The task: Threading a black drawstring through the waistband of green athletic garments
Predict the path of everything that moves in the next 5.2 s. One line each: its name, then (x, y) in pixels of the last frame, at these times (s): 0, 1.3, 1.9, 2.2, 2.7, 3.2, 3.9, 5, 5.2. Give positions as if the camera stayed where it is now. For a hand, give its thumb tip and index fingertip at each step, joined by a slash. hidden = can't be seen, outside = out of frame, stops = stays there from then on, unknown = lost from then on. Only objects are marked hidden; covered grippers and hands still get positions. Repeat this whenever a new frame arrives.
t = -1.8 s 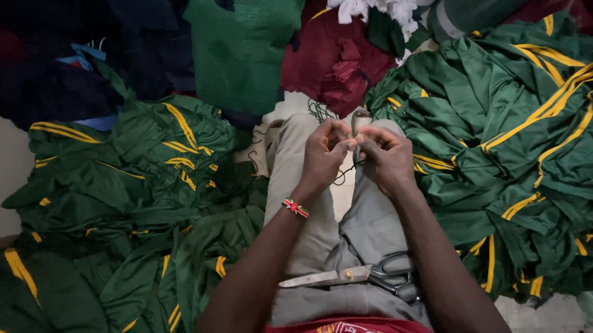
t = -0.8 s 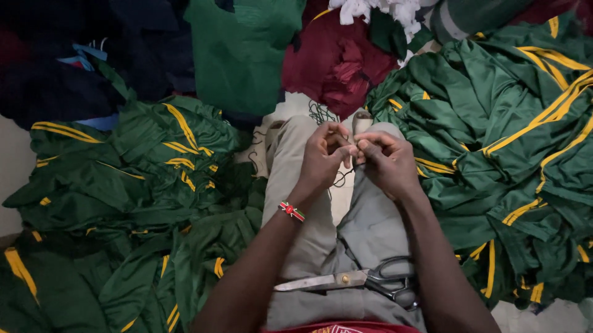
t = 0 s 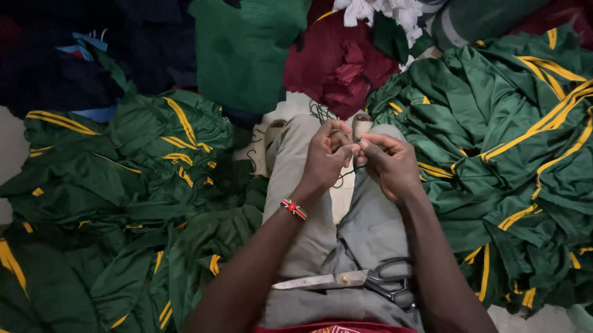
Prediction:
black drawstring: (347, 172) (360, 141) (392, 145) (398, 150) (432, 193) (407, 201) (435, 164) (360, 158) (351, 181)
long metal threading needle: hidden hidden hidden hidden hidden hidden (510, 50) (458, 53) (432, 85)
green shorts with yellow stripes: hidden hidden hidden hidden hidden (586, 214) (524, 134) (362, 43) (386, 102)
left hand: (358, 144)/(351, 131) (367, 146)/(370, 143) (368, 152)/(370, 148) (381, 155)/(385, 149) (440, 185)/(433, 169) (425, 186)/(416, 190) (488, 71)/(509, 41) (370, 24)/outside (380, 46)/(376, 34)
right hand: (360, 144)/(360, 139) (417, 120)/(420, 109) (445, 118)/(445, 122) (430, 134)/(444, 113) (543, 177)/(533, 206) (592, 195)/outside (505, 60)/(515, 50) (423, 92)/(458, 90) (393, 112)/(426, 109)

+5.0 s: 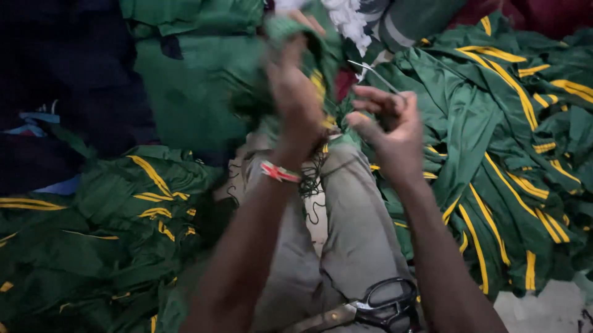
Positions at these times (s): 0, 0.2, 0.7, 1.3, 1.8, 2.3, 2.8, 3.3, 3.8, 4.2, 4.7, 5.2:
black drawstring: (312, 190) (312, 212) (312, 222) (300, 192) (289, 166) (283, 167) (277, 168) (273, 179) (275, 186) (278, 171) stops
long metal threading needle: (376, 76) (365, 106) (405, 84) (383, 137) (380, 105) (396, 130) (387, 148) (358, 191) (351, 212) hidden hidden hidden
green shorts with yellow stripes: (292, 79) (327, 130) (337, 172) (314, 207) (355, 228) (349, 235) (331, 270) (329, 281) (335, 275) (342, 252) (342, 227) (339, 234)
left hand: (293, 61)/(299, 33) (305, 82)/(300, 71) (251, 195)/(268, 181) (287, 167)/(282, 169) (349, 262)/(319, 236) (284, 199)/(296, 181) (333, 221)/(346, 193) (332, 240)/(353, 190) (347, 242)/(366, 198) (327, 211)/(327, 198) (305, 202)/(316, 195) (312, 209)/(328, 193)
right hand: (355, 117)/(387, 108) (336, 138)/(366, 129) (422, 109)/(446, 123) (343, 172)/(372, 162) (387, 161)/(392, 150) (406, 166)/(419, 160) (394, 162)/(388, 161) (386, 179)/(402, 203) (356, 206)/(364, 191) (355, 189)/(352, 183) (371, 179)/(380, 178) (357, 187)/(365, 181)

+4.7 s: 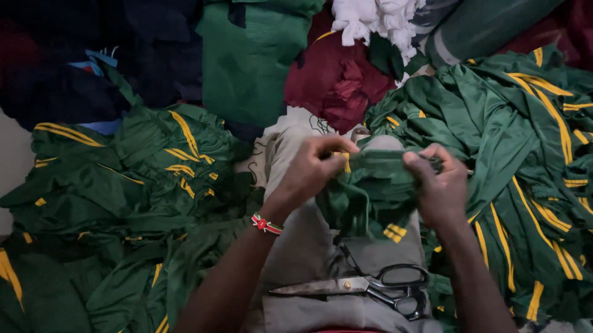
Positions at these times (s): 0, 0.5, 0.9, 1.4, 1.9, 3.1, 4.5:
green shorts with yellow stripes: (372, 191) (368, 197) (362, 208) (373, 186) (375, 190) (380, 187) (383, 173)
left hand: (345, 161)/(357, 155) (349, 168)/(368, 155) (367, 175)/(369, 169) (356, 154)/(342, 165) (370, 162)/(367, 154) (365, 177)/(374, 170) (378, 151)/(376, 147)
right hand: (409, 154)/(416, 156) (395, 157)/(402, 155) (383, 162)/(388, 166) (434, 161)/(431, 178) (398, 151)/(413, 144) (405, 150)/(412, 153) (402, 134)/(411, 145)

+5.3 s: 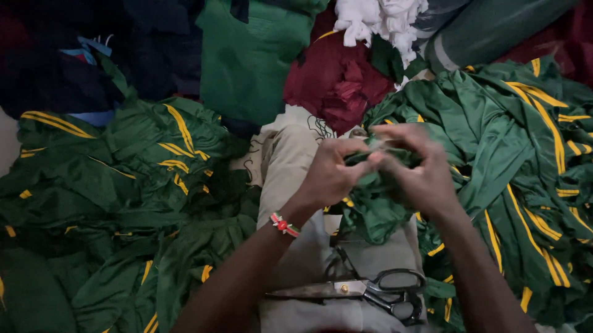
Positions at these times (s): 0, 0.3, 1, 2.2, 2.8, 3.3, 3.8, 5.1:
black drawstring: (320, 128) (321, 128) (320, 131) hidden (307, 134) (307, 134) (314, 133) hidden
green shorts with yellow stripes: (378, 194) (379, 189) (387, 192) (375, 185) (375, 184) (377, 186) (377, 186) (372, 152)
left hand: (373, 162)/(378, 161) (347, 170)/(367, 154) (399, 155)/(383, 145) (375, 153)/(374, 149) (376, 161)/(372, 154) (377, 163)/(372, 160) (359, 166)/(373, 157) (333, 137)/(344, 143)
right hand: (376, 146)/(383, 133) (404, 147)/(413, 150) (457, 133)/(404, 150) (393, 145)/(413, 134) (406, 143)/(423, 151) (395, 144)/(397, 140) (400, 143)/(408, 143) (468, 136)/(477, 132)

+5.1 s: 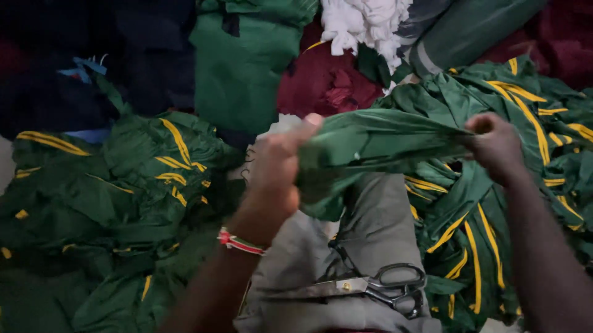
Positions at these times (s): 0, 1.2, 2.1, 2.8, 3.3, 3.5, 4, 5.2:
black drawstring: hidden (304, 128) (324, 203) (320, 173) (316, 147) (315, 144) hidden hidden
green shorts with yellow stripes: (366, 151) (375, 163) (406, 94) (365, 161) (367, 193) (370, 191) (363, 181) (368, 181)
left hand: (328, 135)/(339, 140) (362, 137)/(371, 126) (315, 53)/(323, 47) (354, 117)/(367, 111) (374, 148)/(371, 132) (375, 138)/(366, 156) (345, 139)/(342, 158) (338, 163)/(353, 144)
right hand: (455, 131)/(463, 127) (401, 119)/(406, 121) unknown

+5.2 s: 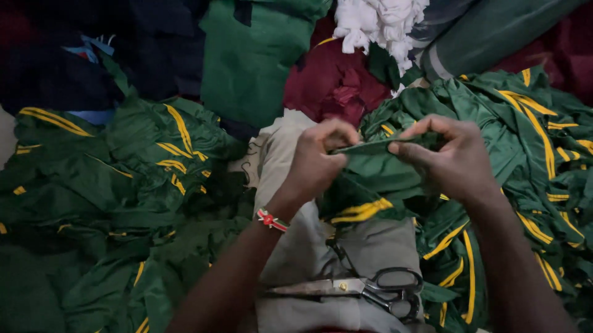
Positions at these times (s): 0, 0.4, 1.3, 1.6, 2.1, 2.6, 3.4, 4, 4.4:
black drawstring: hidden (317, 140) (323, 147) (319, 141) (324, 140) (427, 140) (388, 159) hidden hidden
long metal threading needle: hidden hidden (374, 123) (402, 132) (450, 147) (497, 128) (436, 143) (395, 125) hidden
green shorts with yellow stripes: (372, 180) (384, 184) (387, 175) (373, 197) (384, 172) (365, 169) (325, 162) (347, 155) (363, 191)
left hand: (343, 160)/(361, 142) (386, 142)/(387, 155) (380, 134)/(367, 109) (363, 114)/(376, 124) (391, 164)/(371, 141) (347, 150)/(356, 163) (293, 128)/(283, 130) (382, 175)/(392, 164) (346, 157)/(359, 159)
right hand: (392, 147)/(401, 144) (410, 147)/(421, 150) (409, 133)/(410, 141) (383, 143)/(366, 150) (437, 133)/(408, 131) (493, 119)/(486, 129) (463, 134)/(465, 135) (375, 148)/(395, 142) (400, 180)/(412, 177)

